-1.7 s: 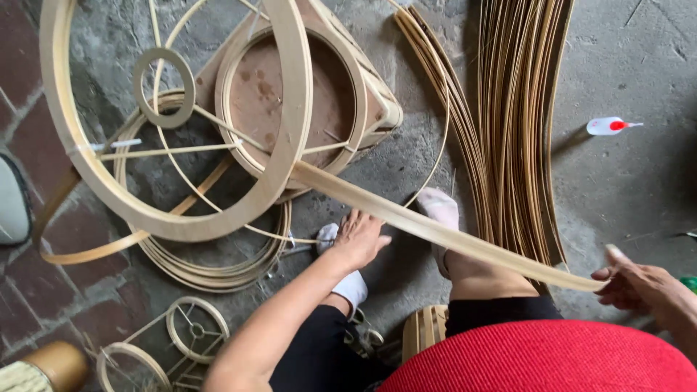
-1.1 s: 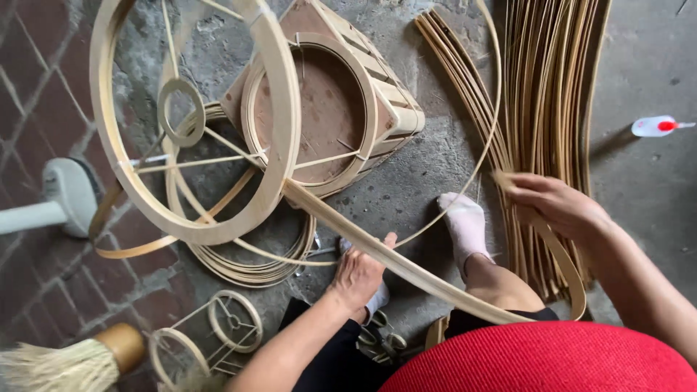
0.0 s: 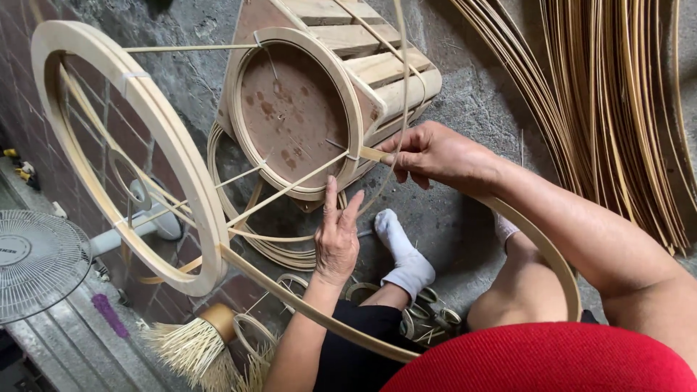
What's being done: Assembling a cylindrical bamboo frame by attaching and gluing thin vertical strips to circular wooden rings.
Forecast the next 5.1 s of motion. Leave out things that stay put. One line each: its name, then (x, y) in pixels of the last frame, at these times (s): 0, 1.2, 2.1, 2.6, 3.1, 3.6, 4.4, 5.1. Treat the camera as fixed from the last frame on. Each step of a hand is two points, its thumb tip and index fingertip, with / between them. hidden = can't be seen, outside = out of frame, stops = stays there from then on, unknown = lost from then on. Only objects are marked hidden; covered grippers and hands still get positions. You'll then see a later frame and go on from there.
wooden ring lampshade frame: (196, 152) (196, 152) (196, 152) (196, 152) (196, 152) (229, 195) (236, 191) (233, 190)
flat bamboo strip: (403, 355) (478, 325) (504, 317) (507, 312) (491, 323) (496, 333) (495, 333) (506, 336)
left hand: (350, 215)/(358, 191) (352, 219)/(357, 196) (353, 214)/(354, 195) (350, 241)/(348, 225) (362, 242)/(363, 232) (353, 193)/(349, 175) (352, 180)/(360, 156) (360, 184)/(337, 166)
right hand: (384, 160)/(372, 159) (378, 169)/(372, 167) (372, 172)/(371, 171) (396, 180)/(380, 162) (392, 198)/(373, 163) (394, 167)/(386, 170) (383, 167)/(380, 169) (389, 166)/(375, 159)

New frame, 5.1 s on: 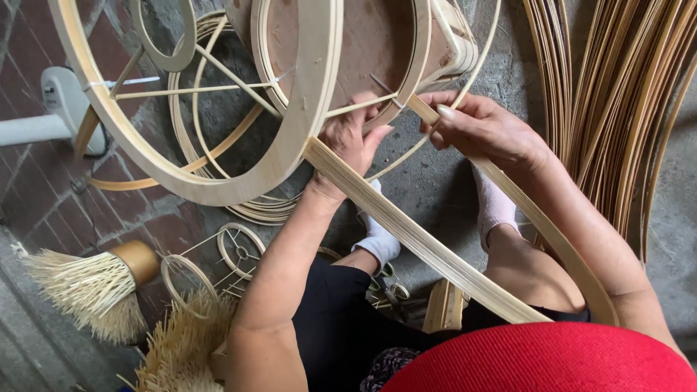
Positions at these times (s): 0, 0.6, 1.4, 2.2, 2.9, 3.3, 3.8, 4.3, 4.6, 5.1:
wooden ring lampshade frame: (251, 76) (261, 86) (263, 86) (260, 93) (265, 87) (264, 86) (261, 85) (268, 87) (268, 92) (263, 89)
flat bamboo strip: (517, 311) (526, 306) (530, 305) (524, 306) (529, 307) (538, 308) (543, 306) (563, 301) (569, 303) (573, 304)
left hand: (389, 128)/(381, 96) (394, 133)/(391, 95) (396, 134)/(396, 116) (396, 133)/(398, 113) (394, 139)/(405, 115) (394, 135)/(402, 108) (393, 132)/(393, 114) (397, 128)/(392, 104) (401, 126)/(397, 106) (398, 124)/(388, 109)
right hand: (444, 113)/(419, 103) (430, 135)/(417, 124) (425, 112)/(418, 109) (428, 109)/(415, 112) (429, 106)/(415, 106) (431, 109)/(414, 107) (432, 104)/(416, 104) (431, 105)/(423, 108) (435, 107)/(422, 110) (429, 109)/(423, 109)

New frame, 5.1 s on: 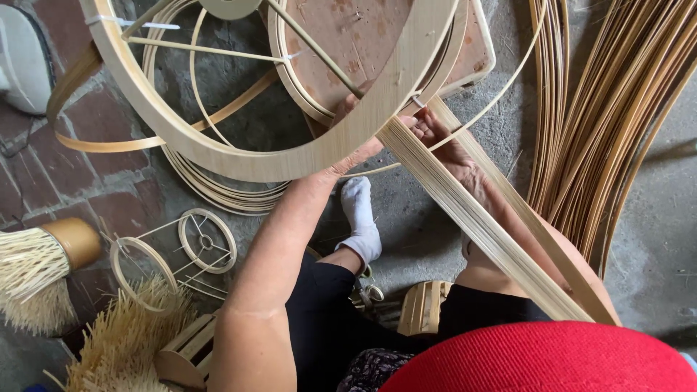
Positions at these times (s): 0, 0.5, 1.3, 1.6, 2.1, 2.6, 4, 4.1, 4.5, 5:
wooden ring lampshade frame: (289, 60) (286, 59) (292, 54) (289, 48) (278, 44) (268, 42) outside outside outside outside
flat bamboo strip: (555, 305) (548, 306) (549, 308) (553, 315) (544, 314) (552, 322) (540, 296) stops
large thin bamboo hoop: (488, 108) (488, 108) (488, 108) (488, 108) (494, 105) (490, 108) (543, 56) (560, 47) (588, 21) (567, 70)
left hand: (410, 120)/(401, 104) (410, 124)/(405, 97) (410, 120)/(424, 99) (412, 125)/(422, 99) (407, 128)/(422, 102) (406, 114)/(436, 86) (257, 186)/(261, 178) (228, 197)/(224, 180) outside (350, 50)/(349, 21)
right hand: (433, 111)/(426, 111) (430, 107)/(424, 112) (430, 107)/(418, 106) (449, 106)/(431, 107) (467, 139)/(445, 124) (465, 128)/(445, 125) (548, 35)/(542, 4) (564, 33)/outside (570, 30)/outside (488, 115)/(483, 112)

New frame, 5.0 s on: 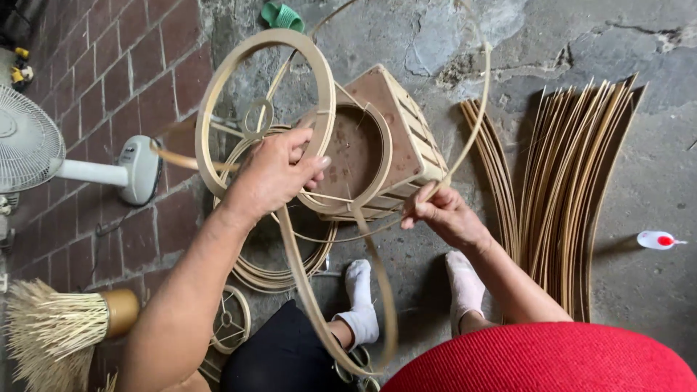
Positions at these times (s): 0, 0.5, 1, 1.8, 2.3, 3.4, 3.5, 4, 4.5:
wooden ring lampshade frame: (289, 125) (308, 120) (317, 112) (317, 112) (314, 118) stops
large thin bamboo hoop: (452, 172) (487, 190) (501, 205) (461, 223) (456, 216) (445, 215) (452, 214) (442, 221) (443, 216)
left hand: (328, 158)/(331, 148) (309, 199)/(314, 166) (358, 274)/(368, 242) (347, 285)/(352, 266) (357, 138)/(339, 115) (407, 265)/(403, 238) (400, 278)/(402, 242) (394, 273)/(397, 258) (387, 269)/(391, 257)
right hand: (425, 202)/(421, 200) (383, 257)/(379, 257) (382, 266)/(379, 264) (482, 189)/(480, 171) (461, 202)/(459, 185) (410, 257)/(405, 259) (420, 262)/(413, 259) (586, 255)/(592, 255) (563, 249)/(578, 250)

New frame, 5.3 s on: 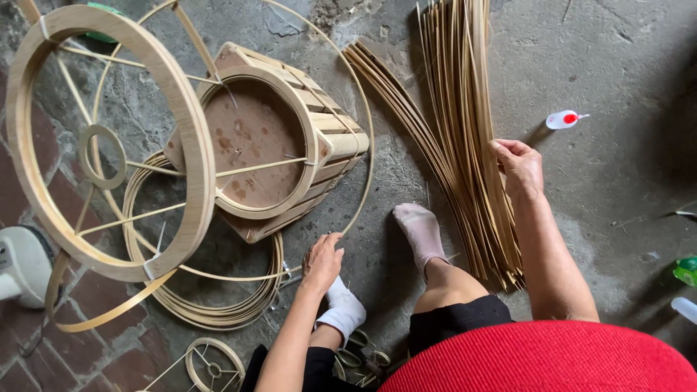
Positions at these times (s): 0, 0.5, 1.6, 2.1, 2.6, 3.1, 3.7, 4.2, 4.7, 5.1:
wooden ring lampshade frame: (158, 142) (158, 142) (162, 159) (171, 161) (170, 166) (173, 160) (179, 163) (177, 161) (174, 161) (183, 136)
flat bamboo strip: (488, 125) (459, 123) (526, 254) (495, 260) (509, 263) (493, 316) (282, 277) (278, 280) (466, 343) (452, 263)
large thin bamboo hoop: (370, 174) (364, 166) (186, 262) stops
left hand: (342, 251)/(340, 234) (380, 225)/(373, 198) (185, 270)/(137, 258) (195, 271)/(172, 240) (209, 257)/(187, 250) (206, 277)/(183, 264) (213, 287)/(190, 280) (212, 287)/(186, 280) (220, 280)/(197, 277) (248, 226)/(229, 223)
right hand: (494, 142)/(494, 141) (500, 155)/(495, 151) (382, 228)/(360, 195) (338, 239)/(302, 213) (350, 255)/(300, 223) (338, 284)/(299, 258) (346, 311)/(297, 272) (335, 306)/(292, 278) (322, 299)/(292, 273) (625, 133)/(633, 116)

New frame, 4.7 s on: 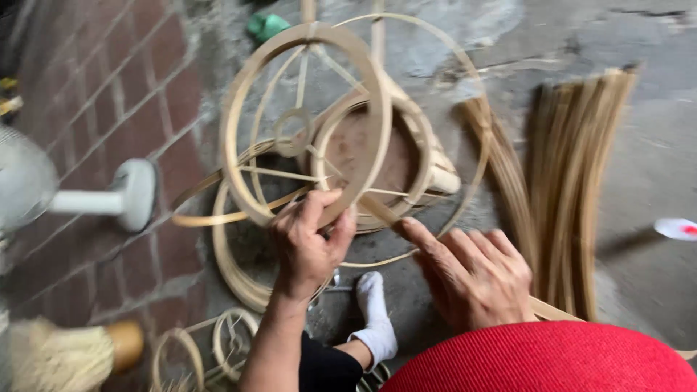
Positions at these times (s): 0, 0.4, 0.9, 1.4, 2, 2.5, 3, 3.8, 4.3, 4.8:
wooden ring lampshade frame: (327, 131) (356, 120) (351, 132) (332, 142) (329, 140) (329, 138) (330, 137) (333, 138) stops
flat bamboo strip: (550, 311) (529, 283) (519, 290) (480, 267) (467, 254) (471, 257) (474, 255) (476, 254) (473, 253) (499, 271)
glue bottle with red nozzle: (677, 229) (677, 229) (694, 234) outside (232, 195) (252, 191) (271, 193) (280, 193) (255, 195) (551, 100)
left hand: (352, 208)/(339, 199) (375, 187)/(360, 180) (371, 194)/(361, 187) (379, 200)/(366, 191) (379, 201)/(368, 186) (385, 201)/(370, 185) (390, 203)/(371, 185) (392, 204)/(373, 184) (391, 201)/(373, 183) (388, 196)/(377, 190)
right hand: (425, 250)/(421, 212) outside (674, 232)/outside outside (509, 220)/(497, 171) (475, 222)/(450, 174) (449, 284)/(417, 184) (442, 268)/(409, 198) (457, 257)/(422, 200) outside

